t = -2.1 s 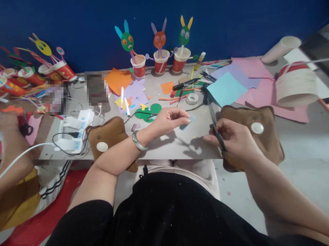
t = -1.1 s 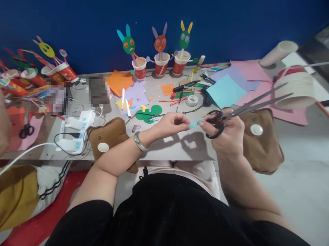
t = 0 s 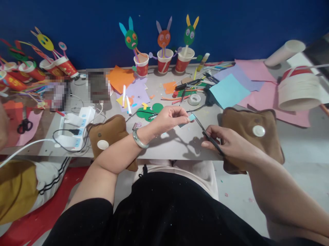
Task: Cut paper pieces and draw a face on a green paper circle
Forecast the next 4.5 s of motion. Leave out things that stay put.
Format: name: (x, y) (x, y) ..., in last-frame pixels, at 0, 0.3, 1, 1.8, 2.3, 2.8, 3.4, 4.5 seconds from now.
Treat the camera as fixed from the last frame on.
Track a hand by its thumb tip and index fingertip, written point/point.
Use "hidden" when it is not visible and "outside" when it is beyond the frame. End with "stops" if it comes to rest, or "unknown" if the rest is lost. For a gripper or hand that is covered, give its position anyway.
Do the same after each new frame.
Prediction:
black-handled scissors: (206, 134) (206, 134) (206, 134) (226, 112) (227, 107) (224, 106) (193, 122) (191, 121)
small light blue paper piece: (191, 118) (191, 119) (191, 120) (195, 120) (192, 124) (192, 121) (191, 108) (191, 109)
left hand: (198, 120)/(186, 121) (198, 122)/(185, 122) (192, 122)/(185, 122) (206, 125)/(189, 124) (203, 118)/(189, 125) (204, 128)/(188, 125) (202, 114)/(186, 116) (201, 113)/(186, 117)
right hand: (197, 143)/(211, 140) (197, 144)/(212, 141) (199, 143)/(212, 143) (191, 124)/(206, 118) (192, 121)/(209, 116) (191, 118)/(207, 113) (180, 135)/(186, 128) (176, 131)/(184, 133)

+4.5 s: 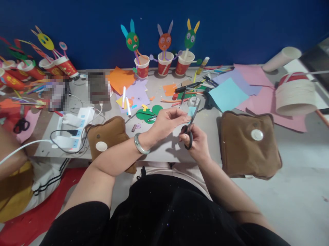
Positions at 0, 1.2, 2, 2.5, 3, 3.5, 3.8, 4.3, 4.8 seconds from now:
black-handled scissors: (191, 124) (193, 124) (195, 125) (197, 127) (200, 130) (203, 133) (207, 135) (242, 125) (237, 123)
small light blue paper piece: (191, 112) (193, 114) (194, 116) (195, 118) (197, 120) (197, 123) (197, 125) (202, 138) (200, 144)
left hand: (201, 116)/(185, 120) (201, 119)/(186, 120) (200, 123)/(188, 121) (202, 125)/(190, 123) (203, 127)/(190, 125) (202, 129)/(189, 128) (202, 129)/(189, 129) (209, 144)/(196, 143) (204, 149)/(194, 147)
right hand: (176, 134)/(183, 136) (179, 134)/(185, 137) (182, 137)/(189, 140) (185, 137)/(191, 142) (187, 143)/(196, 144) (189, 146)/(201, 147) (193, 145)/(206, 149) (203, 138)/(212, 127) (200, 143)/(206, 129)

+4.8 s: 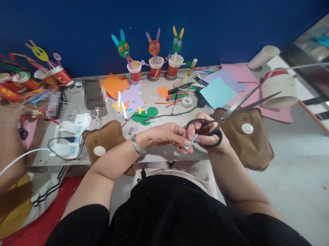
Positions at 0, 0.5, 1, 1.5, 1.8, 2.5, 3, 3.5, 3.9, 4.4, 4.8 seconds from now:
black-handled scissors: (224, 118) (214, 111) (212, 110) (188, 126) (187, 126) (208, 123) (211, 117) (212, 117) (210, 117) (206, 120) (193, 120)
small light blue paper piece: (192, 141) (190, 126) (187, 121) (184, 115) (185, 115) (183, 114) (184, 115) (186, 116) (185, 115) (181, 112) (182, 113)
left hand: (196, 145)/(188, 145) (196, 130)/(186, 129) (196, 127)/(182, 127) (193, 120)/(179, 122) (192, 119)/(179, 122) (192, 117)/(179, 121) (193, 119)/(181, 122) (194, 120)/(181, 123) (193, 119)/(181, 122) (189, 114)/(177, 120) (191, 115)/(177, 121)
right hand: (192, 139)/(198, 126) (186, 127)/(200, 120) (187, 124)/(196, 119) (178, 138)/(183, 138) (175, 139)/(183, 139) (181, 128)/(190, 128) (181, 121)/(193, 123) (181, 121)/(194, 123) (181, 121)/(192, 124) (179, 125)/(188, 126) (182, 130)/(184, 127)

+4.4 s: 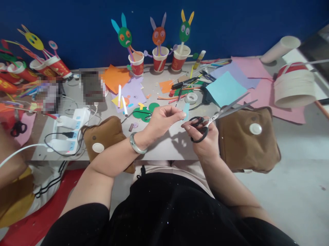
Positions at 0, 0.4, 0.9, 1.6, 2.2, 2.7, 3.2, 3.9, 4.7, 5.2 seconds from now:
black-handled scissors: (213, 119) (198, 119) (191, 123) (190, 123) (190, 123) (190, 123) (191, 123) (191, 124) (195, 125) (200, 130)
small light blue paper piece: (186, 109) (187, 111) (188, 112) (188, 111) (188, 112) (187, 112) (188, 112) (189, 113) (190, 115) (192, 120)
left hand: (195, 112)/(181, 118) (197, 114)/(180, 119) (195, 117)/(183, 119) (195, 117)/(182, 118) (196, 116)/(182, 119) (196, 115)/(182, 119) (197, 117)/(183, 119) (196, 117)/(182, 121) (198, 121)/(183, 122) (199, 125)/(183, 126)
right hand: (182, 123)/(192, 125) (185, 129)/(187, 126) (180, 137)/(185, 133) (178, 138)/(185, 136) (178, 135)/(184, 136) (178, 134)/(184, 137) (180, 136)/(187, 138) (178, 135)/(185, 138) (181, 137)/(193, 138) (186, 140)/(202, 141)

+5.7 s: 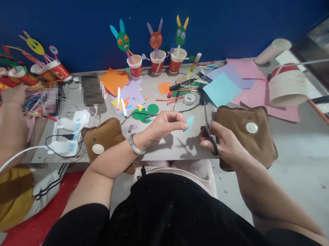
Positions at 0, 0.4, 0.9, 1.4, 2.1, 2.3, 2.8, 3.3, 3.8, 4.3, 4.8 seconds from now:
black-handled scissors: (208, 127) (198, 131) (195, 128) (196, 128) (198, 127) (197, 127) (194, 128) (235, 132) (242, 144) (248, 130) (196, 127)
left hand: (197, 127)/(182, 126) (197, 129)/(182, 127) (198, 128)/(181, 128) (199, 128)/(180, 127) (197, 128)/(181, 127) (196, 126)/(183, 124) (196, 125)/(182, 125) (188, 125)/(190, 126) (185, 126)/(190, 128) (198, 125)/(186, 126) (197, 123)/(183, 123)
right hand: (194, 141)/(203, 137) (189, 145)/(196, 140) (185, 146)/(195, 140) (185, 145)/(195, 140) (187, 141)/(196, 140) (187, 141)/(193, 138) (186, 144)/(192, 139) (190, 137)/(211, 128) (190, 135)/(216, 130) (201, 124)/(218, 125) (182, 142)/(190, 134)

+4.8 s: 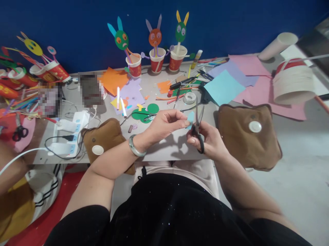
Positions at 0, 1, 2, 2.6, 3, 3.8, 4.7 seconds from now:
black-handled scissors: (197, 127) (194, 126) (193, 125) (188, 128) (185, 128) stops
small light blue paper piece: (190, 119) (189, 120) (189, 118) (184, 111) stops
left hand: (198, 124)/(183, 123) (196, 123)/(181, 123) (196, 124)/(182, 123) (194, 113)/(181, 118) (191, 113)/(180, 117) stops
right hand: (183, 143)/(191, 134) (182, 143)/(190, 138) (182, 136)/(190, 138) (179, 141)/(179, 136) (175, 141)/(179, 139) stops

